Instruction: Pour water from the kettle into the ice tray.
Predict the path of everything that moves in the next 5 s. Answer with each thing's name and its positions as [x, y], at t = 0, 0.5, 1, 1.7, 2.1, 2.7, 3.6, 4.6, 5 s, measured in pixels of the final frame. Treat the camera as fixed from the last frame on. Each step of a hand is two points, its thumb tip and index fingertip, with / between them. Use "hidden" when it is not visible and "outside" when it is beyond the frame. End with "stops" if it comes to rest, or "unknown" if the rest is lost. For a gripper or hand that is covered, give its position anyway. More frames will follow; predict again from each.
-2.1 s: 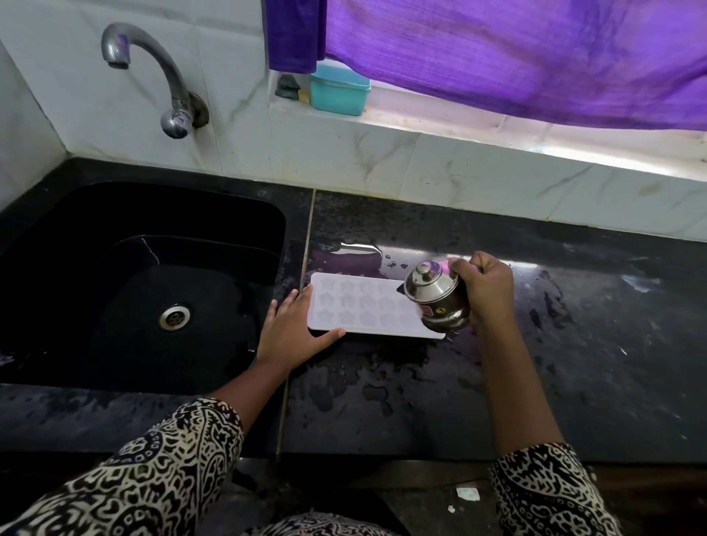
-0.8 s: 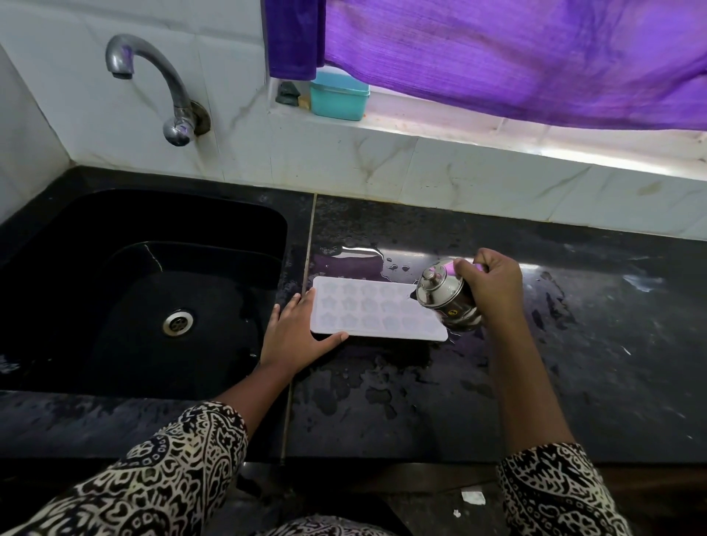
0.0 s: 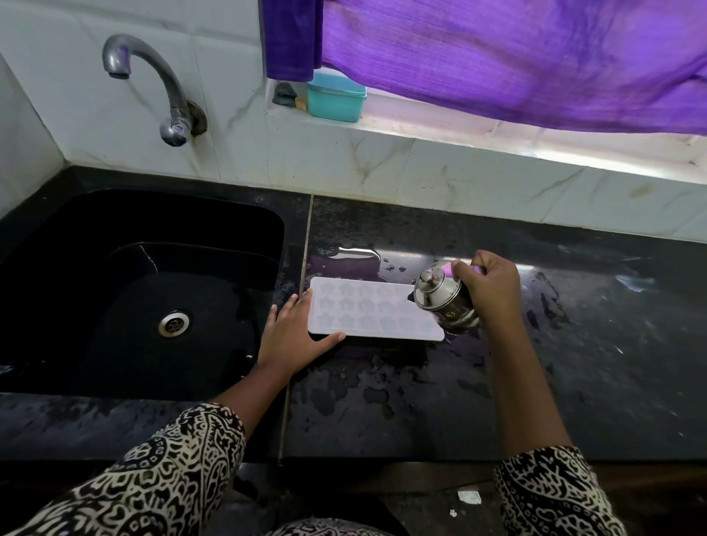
small steel kettle with pink handle: [445, 296] [452, 296] [448, 297] [462, 296] [467, 299] [461, 291] [461, 294] [472, 292] [472, 295]
right hand: [457, 262]/[476, 276] [470, 264]/[492, 277] [460, 265]/[481, 278] [482, 266]/[502, 280] [481, 270]/[502, 283] [461, 262]/[487, 270] [464, 264]/[487, 272] [478, 259]/[500, 269] [478, 265]/[506, 275]

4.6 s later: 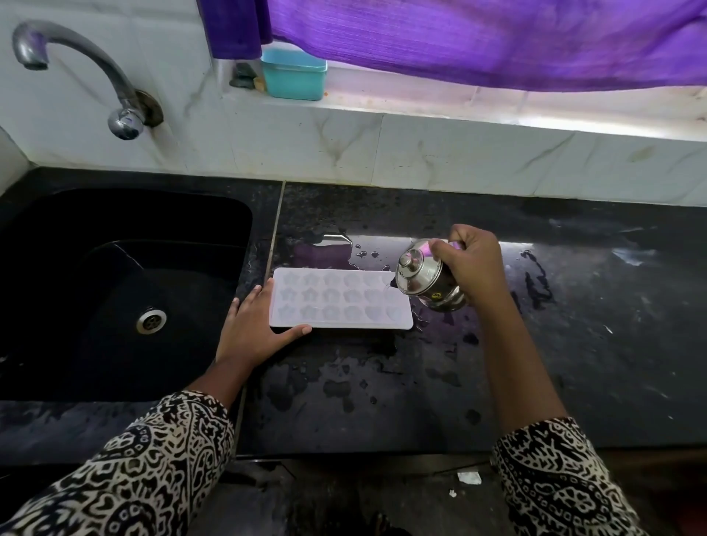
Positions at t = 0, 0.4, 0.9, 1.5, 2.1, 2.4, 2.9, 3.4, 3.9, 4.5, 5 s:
small steel kettle with pink handle: [429, 277] [429, 281] [423, 284] [443, 289] [449, 290] [448, 288] [448, 285] [449, 282] [451, 281] [450, 278] [388, 223]
right hand: [435, 241]/[455, 252] [436, 248]/[463, 258] [427, 247]/[448, 259] [459, 256]/[479, 267] [457, 257]/[481, 271] [454, 256]/[478, 269] [455, 251]/[475, 263] [457, 248]/[479, 260] [460, 247]/[481, 259] [471, 249]/[491, 260] [410, 197]/[419, 203]

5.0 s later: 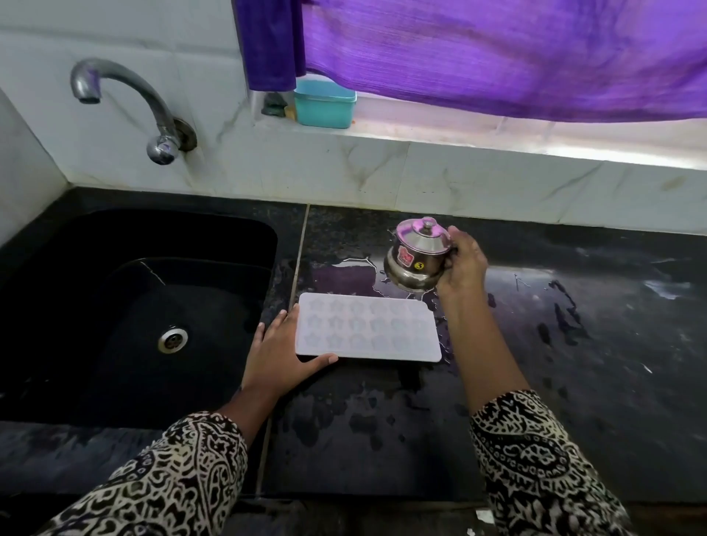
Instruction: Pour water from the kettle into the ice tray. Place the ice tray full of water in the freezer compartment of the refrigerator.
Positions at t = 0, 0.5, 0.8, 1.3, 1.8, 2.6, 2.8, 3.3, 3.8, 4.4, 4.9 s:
small steel kettle with pink handle: [419, 254] [361, 256] [359, 260] stops
white plastic ice tray: [368, 327] [368, 327] [368, 327] [368, 327] [368, 327] [365, 328] [365, 327] [364, 328] [360, 324] [309, 303] [239, 305]
left hand: [338, 356]/[295, 301] [335, 352]/[294, 300] [336, 352]/[294, 300] [336, 352]/[295, 301] [336, 355]/[296, 303] [290, 317]/[285, 305] [298, 316]/[299, 309] [298, 318]/[299, 308] [295, 312]/[295, 301] [234, 291]/[240, 289] [148, 299]/[186, 299]
right hand: [443, 229]/[452, 235] [384, 238]/[390, 243] [378, 243]/[383, 247] [387, 236]/[390, 248] [434, 297]/[443, 295] [437, 333]/[435, 320] [432, 326]/[432, 315] [431, 325]/[430, 314] [429, 319]/[429, 308] [380, 291]/[377, 279] [316, 279]/[315, 268]

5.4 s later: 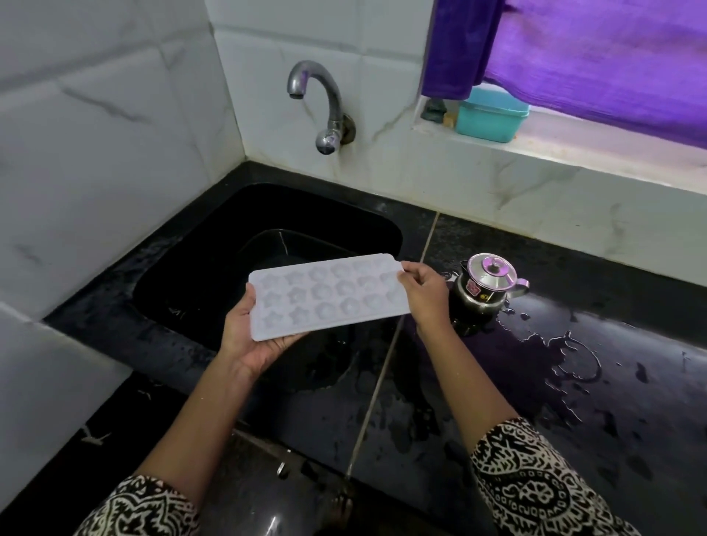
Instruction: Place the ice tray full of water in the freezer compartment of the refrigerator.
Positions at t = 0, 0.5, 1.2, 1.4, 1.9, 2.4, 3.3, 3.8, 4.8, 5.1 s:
white plastic ice tray: [328, 295] [285, 287] [255, 280] [251, 279] [235, 291] [167, 387] outside hidden hidden hidden
left hand: [254, 284]/[295, 285] [208, 284]/[248, 281] [176, 268]/[219, 271] [171, 268]/[216, 269] [147, 302]/[191, 295] [39, 466]/[108, 417] unknown
right hand: [400, 274]/[396, 266] [353, 256]/[340, 263] [318, 255]/[311, 265] [314, 257]/[304, 264] [297, 256]/[286, 264] [228, 314]/[216, 325] outside unknown

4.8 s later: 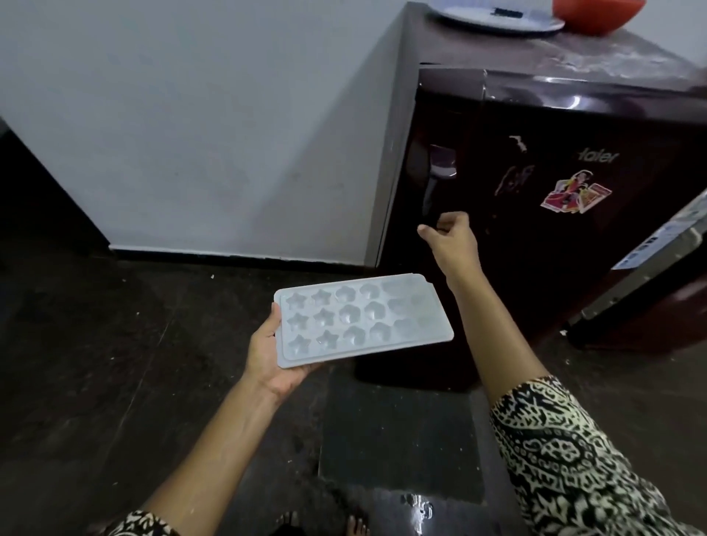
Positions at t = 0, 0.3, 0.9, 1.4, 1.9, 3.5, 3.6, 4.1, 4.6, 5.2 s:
white plastic ice tray: [361, 319] [326, 309] [289, 308] [288, 320] [303, 322] [504, 190] [503, 179] [503, 158] [503, 139] [508, 137]
maroon refrigerator door: [536, 232] [529, 235] [502, 247] [528, 273] [582, 319] [706, 206] stops
left hand: [280, 304]/[319, 303] [246, 291]/[285, 292] [212, 288]/[250, 290] [214, 295]/[251, 297] [232, 293]/[270, 297] [448, 176]/[449, 177] [447, 165]/[446, 166] unknown
right hand: [421, 222]/[439, 213] [407, 200]/[444, 197] [398, 214]/[477, 198] [372, 191]/[434, 184] [391, 239]/[458, 225] [561, 194]/[552, 189] [560, 182]/[553, 176] unknown

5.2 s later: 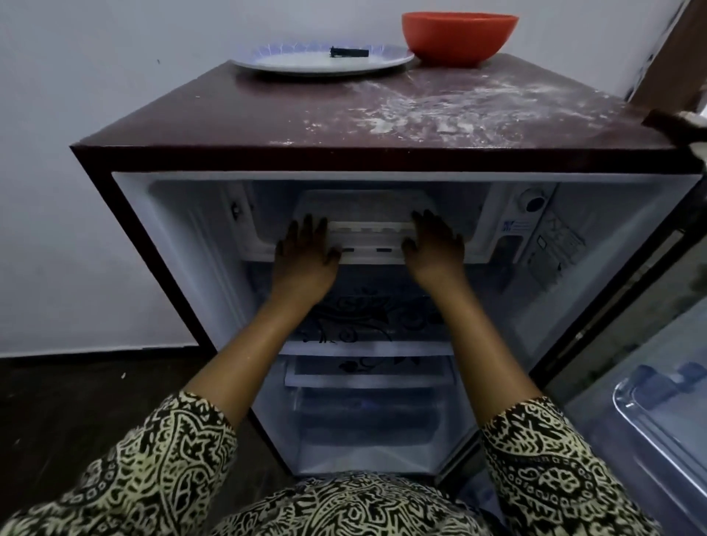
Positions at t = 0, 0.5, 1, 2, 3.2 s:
maroon refrigerator door: [646, 425] [646, 425] [646, 425] [646, 425] [428, 361]
left hand: [334, 242]/[320, 213] [339, 235]/[326, 207] [427, 327]/[413, 291] unknown
right hand: [408, 235]/[417, 209] [393, 232]/[413, 203] [458, 335]/[465, 316] unknown

